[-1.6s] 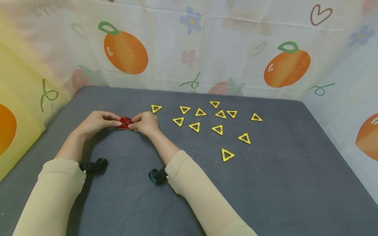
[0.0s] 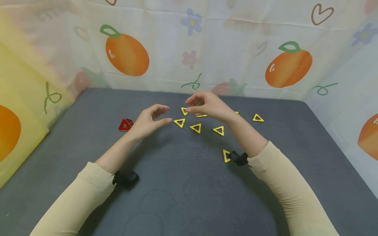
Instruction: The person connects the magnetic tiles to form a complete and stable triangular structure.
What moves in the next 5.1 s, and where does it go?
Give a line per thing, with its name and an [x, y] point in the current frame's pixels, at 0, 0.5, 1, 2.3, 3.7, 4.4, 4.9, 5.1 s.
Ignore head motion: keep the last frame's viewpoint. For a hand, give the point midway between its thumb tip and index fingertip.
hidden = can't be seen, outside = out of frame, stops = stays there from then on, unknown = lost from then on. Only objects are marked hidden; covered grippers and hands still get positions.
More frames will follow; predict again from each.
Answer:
yellow and red triangular magnetic tile: [227, 156] [227, 156] [227, 156] [228, 155] [190, 158] stops
left hand: [168, 114] [208, 141] [223, 153] [223, 155] [186, 153] [186, 155] stops
right hand: [183, 107] [229, 116] [244, 131] [242, 138] stops

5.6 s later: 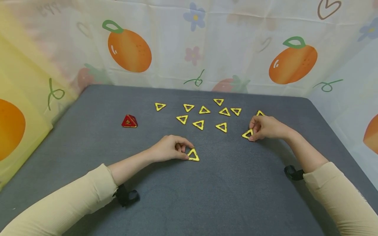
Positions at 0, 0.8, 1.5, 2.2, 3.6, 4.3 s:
yellow and red triangular magnetic tile: [248, 134] [227, 137] [204, 150] [200, 152] [197, 154] [196, 154]
left hand: [188, 153] [189, 153] [189, 153] [189, 154] [187, 154] [168, 116]
right hand: [246, 134] [223, 134] [202, 145] [197, 148] [191, 155] [190, 155]

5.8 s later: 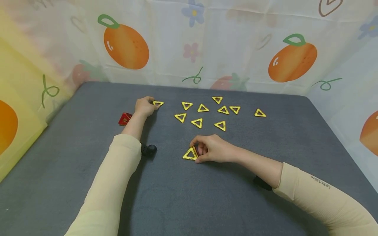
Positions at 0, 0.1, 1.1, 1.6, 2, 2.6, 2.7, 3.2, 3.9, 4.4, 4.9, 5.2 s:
yellow and red triangular magnetic tile: [158, 104] [158, 104] [162, 105] [176, 118] [181, 136] [182, 146] [183, 146] [184, 148] [186, 150] [188, 151] stops
left hand: [153, 103] [153, 103] [159, 101] [173, 115] [178, 134] [180, 145] [180, 146] [182, 148] [185, 150] [186, 152] stops

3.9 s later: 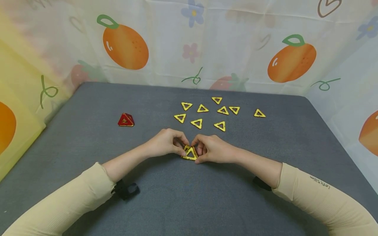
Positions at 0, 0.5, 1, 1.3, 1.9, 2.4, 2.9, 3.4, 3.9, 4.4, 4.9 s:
left hand: [184, 151] [186, 153] [187, 153] [187, 153] [187, 153] [186, 154] [186, 154] [178, 138] [174, 116] [178, 116] [178, 117]

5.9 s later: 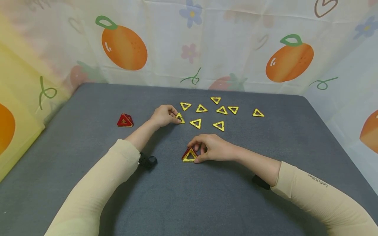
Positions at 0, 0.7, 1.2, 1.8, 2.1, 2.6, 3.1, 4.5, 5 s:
yellow and red triangular magnetic tile: [180, 119] [181, 120] [184, 125] [189, 131] [191, 139] [190, 152] [190, 155] stops
left hand: [176, 119] [179, 117] [179, 122] [182, 128] [185, 135] [186, 148] [188, 151] [183, 155] [183, 155]

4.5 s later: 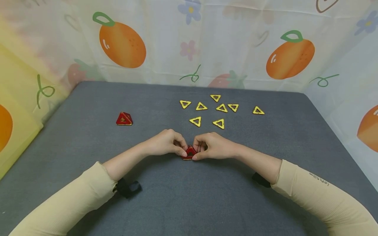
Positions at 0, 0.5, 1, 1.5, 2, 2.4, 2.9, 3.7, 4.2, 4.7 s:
yellow and red triangular magnetic tile: [190, 157] [190, 158] [190, 157] [186, 147] [171, 129] [157, 118] [147, 116] [144, 123] stops
yellow and red triangular magnetic tile: [193, 152] [193, 152] [194, 151] [189, 142] [174, 123] [160, 112] [150, 111] [147, 118] stops
yellow and red triangular magnetic tile: [187, 152] [187, 152] [187, 152] [183, 142] [168, 123] [155, 113] [145, 111] [142, 118] stops
yellow and red triangular magnetic tile: [190, 154] [190, 155] [190, 154] [186, 144] [171, 126] [157, 115] [147, 113] [144, 120] stops
left hand: [183, 154] [183, 154] [183, 153] [179, 144] [165, 125] [152, 115] [142, 112] [140, 118] [139, 119] [145, 111]
right hand: [191, 156] [192, 156] [192, 156] [187, 146] [172, 127] [159, 117] [148, 116] [146, 121] [146, 121] [148, 116]

